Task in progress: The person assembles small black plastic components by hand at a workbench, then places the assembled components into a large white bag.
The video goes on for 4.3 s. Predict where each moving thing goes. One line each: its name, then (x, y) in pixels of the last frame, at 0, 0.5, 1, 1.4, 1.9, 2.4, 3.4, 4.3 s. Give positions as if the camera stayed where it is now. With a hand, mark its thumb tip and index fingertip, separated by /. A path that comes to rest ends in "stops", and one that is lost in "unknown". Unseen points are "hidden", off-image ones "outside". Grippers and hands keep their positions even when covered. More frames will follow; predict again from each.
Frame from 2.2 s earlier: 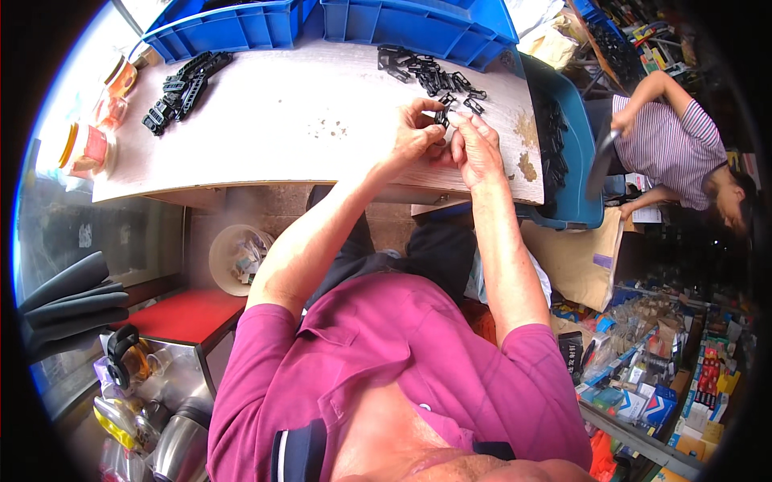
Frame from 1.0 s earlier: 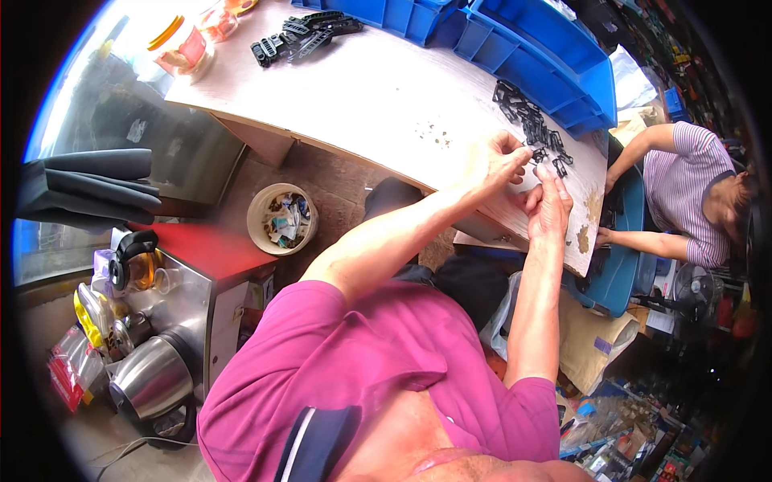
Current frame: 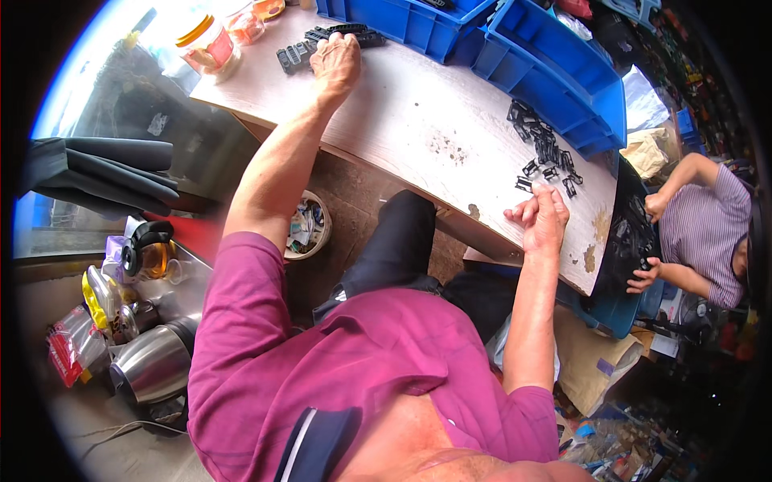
long black plastic housing: hidden (424, 90) (498, 160) (505, 174) (504, 177) (499, 172) (461, 131) (472, 125)
left hand: (354, 51)/(352, 42) (424, 92)/(426, 73) (493, 165)/(494, 149) (505, 181)/(508, 166) (502, 185)/(508, 169) (509, 169)/(507, 168) (467, 141)/(462, 122) (478, 134)/(475, 117)
right hand: (537, 185)/(536, 192) (539, 183)/(538, 191) (543, 177)/(538, 184) (534, 177)/(532, 184) (528, 178)/(526, 185) (519, 172)/(519, 180) (508, 115)/(518, 126) (485, 147)/(483, 157)

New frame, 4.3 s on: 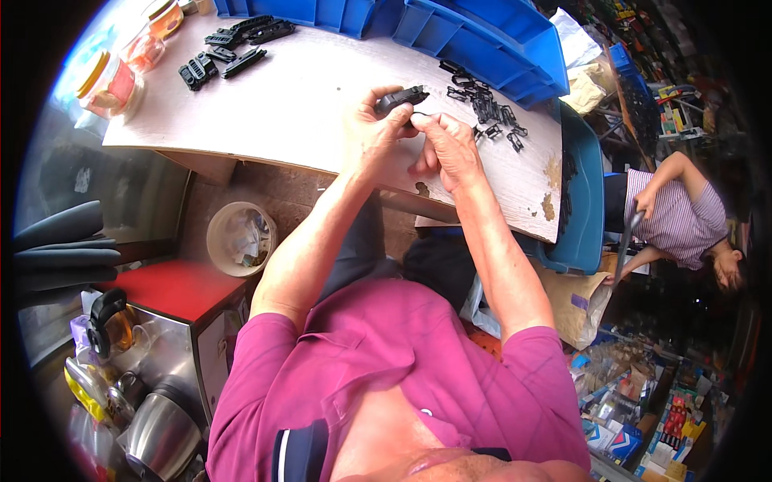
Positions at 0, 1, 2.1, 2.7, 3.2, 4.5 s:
long black plastic housing: (401, 99) (417, 133) hidden hidden hidden hidden
small black plastic clip: hidden hidden hidden hidden (468, 142) (454, 130)
left hand: (409, 108)/(402, 90) (417, 141)/(416, 126) outside (444, 100)/(447, 91) (461, 129)/(465, 127) (448, 126)/(452, 128)
right hand: (419, 120)/(418, 131) (450, 122)/(449, 134) (449, 130)/(434, 146) (457, 143)/(453, 149) (453, 131)/(451, 135) (465, 129)/(452, 142)

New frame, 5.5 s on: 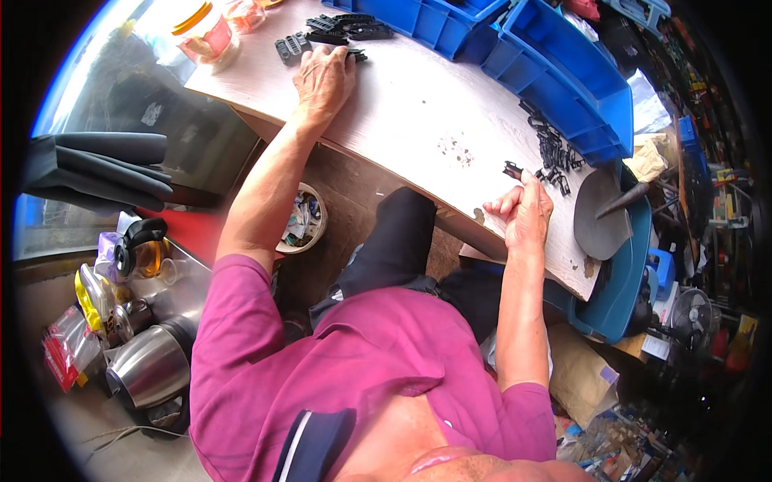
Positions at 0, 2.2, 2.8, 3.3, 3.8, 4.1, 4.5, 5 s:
long black plastic housing: (352, 55) (498, 165) (499, 179) (500, 175) (489, 150) (490, 153) (480, 131) (488, 133)
small black plastic insert: hidden hidden hidden hidden hidden hidden (532, 131) (505, 148)
left hand: (355, 59)/(346, 49) (490, 173)/(492, 157) (493, 187)/(498, 174) (507, 171)/(505, 170) (493, 162)/(487, 145) (491, 167)/(487, 149) (486, 141)/(480, 127) (492, 142)/(487, 125)
right hand: (527, 173)/(513, 177) (531, 185)/(526, 186) (522, 180)/(520, 187) (513, 175)/(518, 182) (534, 127)/(534, 131) (527, 116)/(532, 125) (533, 123)/(530, 129) (501, 152)/(498, 157)

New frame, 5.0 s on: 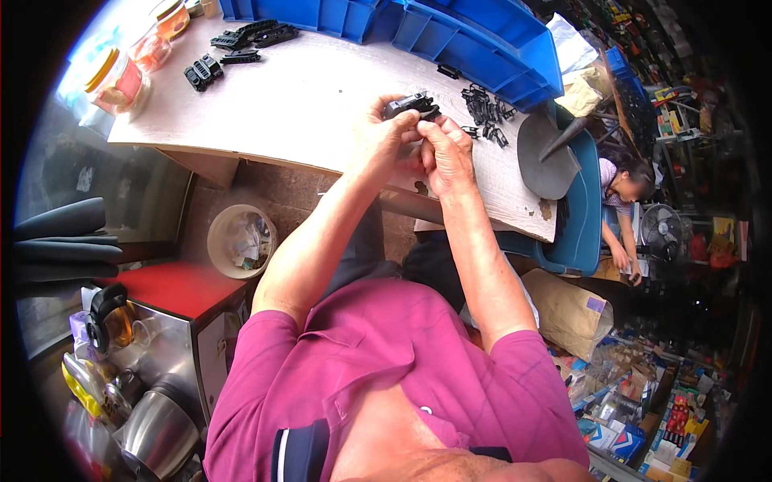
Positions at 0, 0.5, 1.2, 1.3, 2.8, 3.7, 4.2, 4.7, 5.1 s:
long black plastic housing: (408, 105) (419, 121) (423, 129) (423, 129) hidden hidden hidden hidden hidden
small black plastic insert: (429, 114) (446, 118) (438, 124) hidden hidden hidden hidden hidden hidden
left hand: (414, 112)/(406, 98) (418, 134)/(419, 118) (429, 132)/(423, 128) (430, 129)/(424, 129) (462, 143)/(463, 133) (466, 151)/(466, 130) (456, 150)/(452, 131) (451, 152)/(446, 138) (447, 151)/(444, 138)
right hand: (426, 120)/(424, 126) (462, 111)/(453, 118) (450, 123)/(441, 127) (450, 124)/(441, 128) (485, 154)/(477, 158) (476, 145)/(467, 150) (473, 145)/(469, 150) (466, 146)/(462, 151) (464, 146)/(459, 150)

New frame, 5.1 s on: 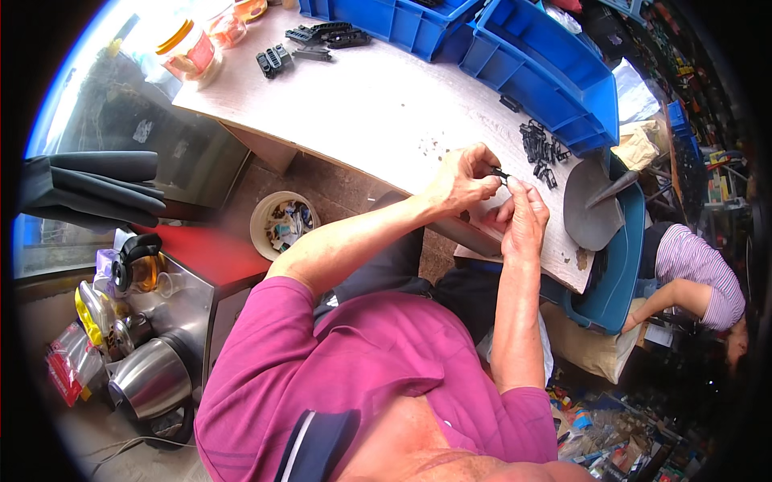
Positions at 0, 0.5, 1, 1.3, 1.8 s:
long black plastic housing: hidden hidden (377, 46) (417, 84) (393, 85)
left hand: (496, 182)/(496, 169) (494, 167)/(494, 148) (393, 68)/(390, 57) (405, 113)/(425, 95) (395, 99)/(388, 83)

